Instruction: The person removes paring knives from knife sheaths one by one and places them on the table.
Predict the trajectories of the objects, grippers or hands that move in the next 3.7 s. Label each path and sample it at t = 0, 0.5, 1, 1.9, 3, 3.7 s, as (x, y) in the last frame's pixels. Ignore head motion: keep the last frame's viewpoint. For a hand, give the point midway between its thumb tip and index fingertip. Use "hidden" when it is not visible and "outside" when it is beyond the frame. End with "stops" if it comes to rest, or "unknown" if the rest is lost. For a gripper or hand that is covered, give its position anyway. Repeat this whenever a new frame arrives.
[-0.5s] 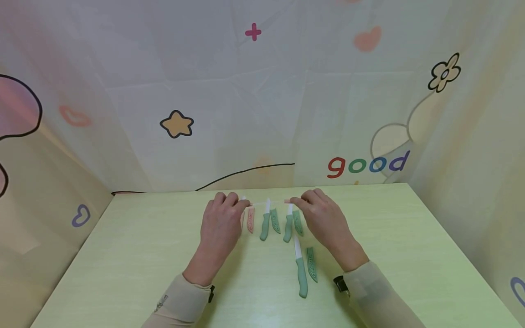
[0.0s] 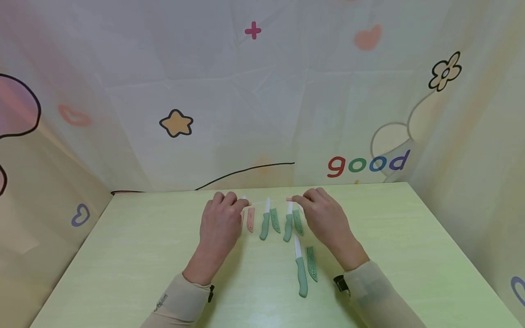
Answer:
pink paring knife with white blade: (247, 204) (247, 204) (247, 206) (250, 224) (250, 260) (254, 263)
pink knife sheath: (290, 199) (290, 198) (288, 200) (282, 216) (280, 256) (277, 262)
left hand: (246, 204) (247, 203) (246, 205) (254, 227) (253, 255) (257, 259)
right hand: (298, 200) (297, 201) (293, 201) (283, 215) (279, 241) (277, 246)

